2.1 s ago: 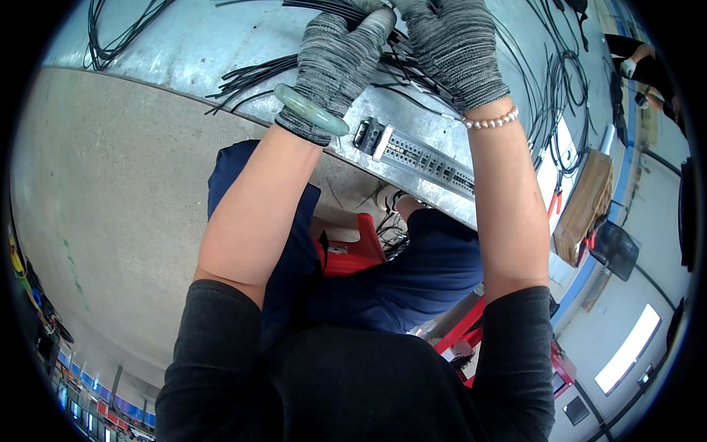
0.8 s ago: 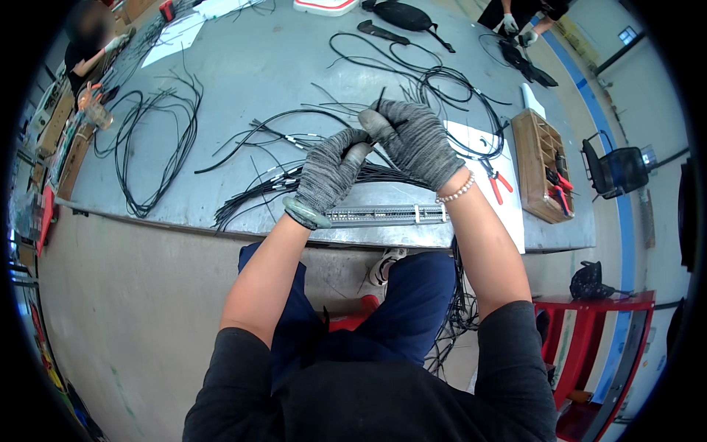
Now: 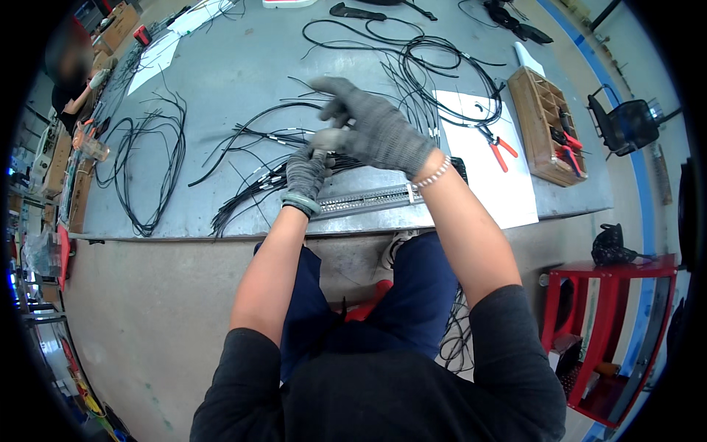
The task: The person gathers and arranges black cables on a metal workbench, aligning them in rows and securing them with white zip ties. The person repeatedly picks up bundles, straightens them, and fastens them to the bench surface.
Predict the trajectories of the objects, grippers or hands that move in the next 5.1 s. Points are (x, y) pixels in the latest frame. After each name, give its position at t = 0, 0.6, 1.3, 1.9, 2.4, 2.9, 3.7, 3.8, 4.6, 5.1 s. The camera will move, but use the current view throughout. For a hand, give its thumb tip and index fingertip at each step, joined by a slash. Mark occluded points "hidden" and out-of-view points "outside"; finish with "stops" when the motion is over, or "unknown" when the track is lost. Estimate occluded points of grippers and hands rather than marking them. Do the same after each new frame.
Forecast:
black cable bundle: (345, 162) (345, 162) (345, 162) (345, 162) (377, 156) (378, 159) (360, 163) (360, 162) (387, 151) (388, 150)
black cable with white label: (329, 141) (321, 164) (323, 164) (404, 116) (413, 120) (400, 131) hidden hidden hidden hidden
left hand: (320, 144)/(325, 148) (314, 160)/(314, 160) (312, 166)/(311, 160) (308, 184)/(312, 188) (365, 148)/(366, 140) (368, 158)/(371, 147) (373, 158)/(372, 155) (374, 157)/(373, 155) (375, 152)/(372, 150) (375, 152)/(370, 150)
right hand: (315, 127)/(319, 99) (332, 163)/(329, 156) (334, 167)/(332, 158) (398, 117)/(390, 118) (405, 123)/(404, 131) (414, 123)/(411, 131) (425, 120)/(422, 122) (427, 120)/(423, 123) (429, 120)/(427, 123) (435, 117)/(430, 123)

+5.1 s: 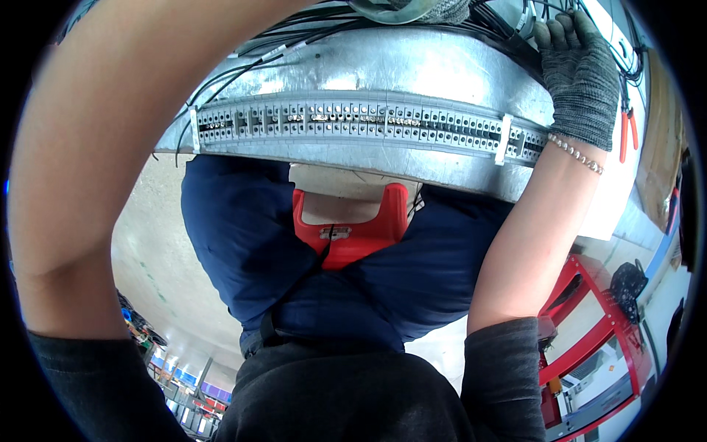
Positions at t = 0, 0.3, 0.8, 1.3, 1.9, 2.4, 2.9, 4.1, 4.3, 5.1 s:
black cable bundle: (481, 17) (486, 20) (466, 23) (455, 26) (444, 20) (444, 21) (445, 20) (422, 13) (445, 16) (425, 28)
black cable with white label: hidden (560, 23) (624, 81) (664, 142) (524, 176) (514, 180) (510, 175) (399, 148) (413, 120) (435, 134)
left hand: (446, 10)/(433, 0) (451, 7)/outside (441, 16)/outside (430, 23)/(432, 8) (422, 22)/(429, 8) (414, 20)/(433, 11) (415, 20)/(436, 13) (416, 22)/outside (422, 12)/outside (408, 21)/(419, 2)
right hand: (580, 15)/(566, 16) (602, 34)/(587, 25) unknown

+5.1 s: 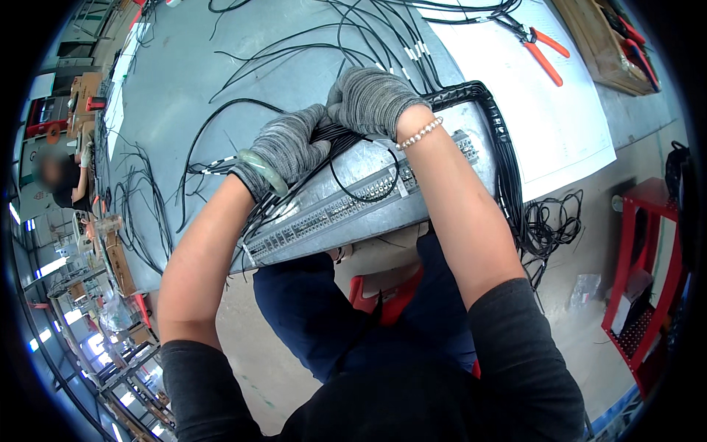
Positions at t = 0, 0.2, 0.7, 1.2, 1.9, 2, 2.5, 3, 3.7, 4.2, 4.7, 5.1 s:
black cable bundle: (335, 137) (336, 136) (335, 131) (340, 138) (336, 136) (335, 133) (339, 125) (343, 124) (361, 123) stops
black cable with white label: (381, 197) (381, 146) (357, 139) (331, 197) (319, 54) (324, 50) (343, 32) (317, 84) (397, 43) (375, 60) (359, 78) (335, 82)
left hand: (320, 143)/(322, 124) (323, 144)/(322, 127) (331, 143)/(328, 128) (366, 166)/(342, 127) (334, 155)/(338, 121) (326, 152)/(333, 121) (316, 134)/(320, 106) (311, 135)/(315, 90) (364, 72)/(348, 37) (361, 73)/(347, 65) (344, 94)/(332, 88) (344, 98)/(335, 109)
right hand: (339, 106)/(345, 105) (334, 103)/(342, 99) (338, 88)/(345, 86) (334, 99)/(340, 93) (331, 90)/(336, 85) (331, 87)/(337, 80) (343, 81)/(347, 73) (379, 40)/(369, 34) outside outside (593, 16)/outside (387, 95)/(407, 76)

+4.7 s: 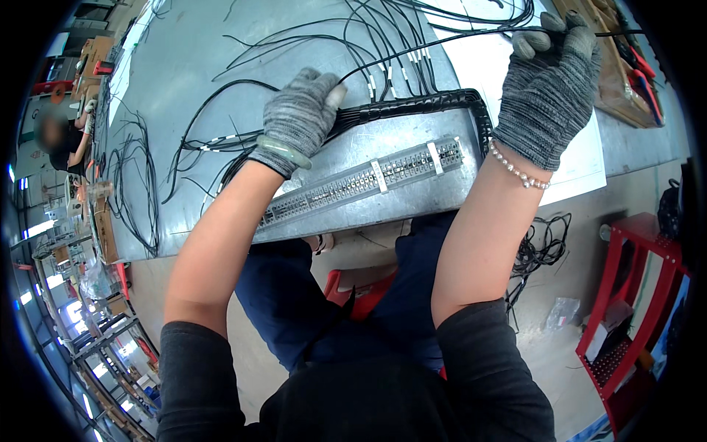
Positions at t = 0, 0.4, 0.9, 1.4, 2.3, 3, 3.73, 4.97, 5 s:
black cable bundle: (348, 117) (348, 117) (351, 119) (346, 122) (345, 122) (347, 122) (322, 130) (306, 136) (306, 135)
black cable with white label: (353, 73) (334, 76) (357, 83) (346, 91) (354, 84) (353, 81) (315, 98) stops
left hand: (340, 88)/(330, 81) (340, 91)/(331, 101) (357, 73)/(350, 80) (357, 73)/(357, 88) (354, 41)/(341, 45) (367, 85)/(352, 91) (326, 91)/(323, 87) (232, 179)/(229, 177) (231, 181)/(230, 176)
right hand: (591, 35)/(571, 13) (381, 93)/(403, 78) (360, 122)/(388, 97) (371, 125)/(388, 99) (375, 118)/(388, 101) (366, 124)/(381, 97) (369, 125)/(385, 103) (384, 105)/(392, 90) (381, 100)/(391, 86)

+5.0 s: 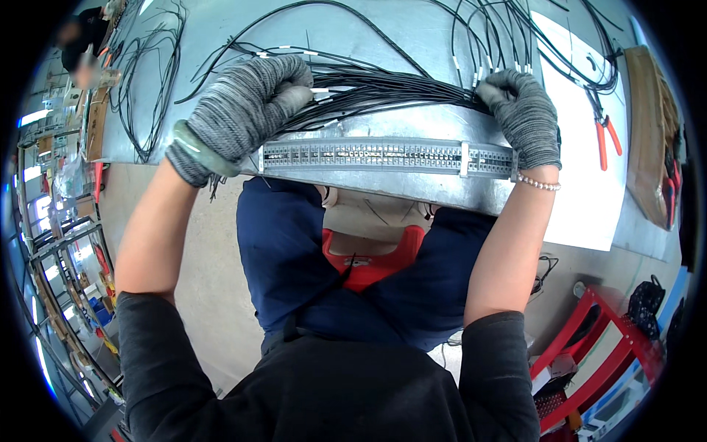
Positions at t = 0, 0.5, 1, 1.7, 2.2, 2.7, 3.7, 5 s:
black cable bundle: (403, 85) (388, 88) (382, 87) (382, 83) (385, 81) (376, 86) (381, 79) (387, 71)
black cable with white label: (319, 91) (332, 127) (334, 120) (332, 115) (332, 110) (331, 112) (335, 102) (339, 90)
left hand: (303, 96)/(300, 91) (325, 135)/(322, 129) (327, 128)/(333, 117) (329, 119)/(336, 107) (332, 119)/(339, 105) (334, 117)/(338, 106) (334, 108)/(342, 92) (339, 97)/(342, 86)
right hand: (480, 90)/(491, 82) (418, 86)/(414, 68) (414, 93)/(413, 75) (413, 82)/(418, 66) (412, 89)/(416, 68) (415, 82)/(419, 60) (419, 78)/(422, 55) (408, 87)/(412, 66)

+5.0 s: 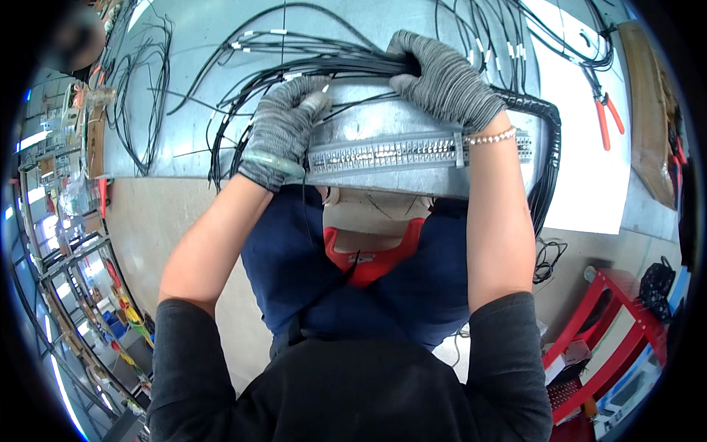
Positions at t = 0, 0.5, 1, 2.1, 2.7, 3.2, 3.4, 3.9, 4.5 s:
black cable bundle: (370, 64) (367, 70) (357, 57) (403, 23) (398, 17) outside (419, 4) (393, 30) (426, 0)
black cable with white label: (325, 88) (330, 84) (337, 75) (333, 68) (331, 66) (329, 64) (323, 72) (330, 65) (325, 72)
left hand: (324, 95)/(327, 84) (330, 94)/(329, 88) (331, 96)/(337, 87) (327, 76)/(339, 70) (331, 62)/(347, 62) (321, 88)/(336, 68) (318, 82)/(334, 73) (324, 77)/(343, 59) (323, 81)/(342, 60)
right hand: (393, 78)/(396, 57) (388, 74)/(393, 66) (380, 68)/(382, 51) (397, 33)/(399, 26) (397, 34)/(398, 8) (424, 25)/(422, 22) (417, 32)/(414, 20) (383, 59)/(388, 24) (417, 28)/(422, 12)

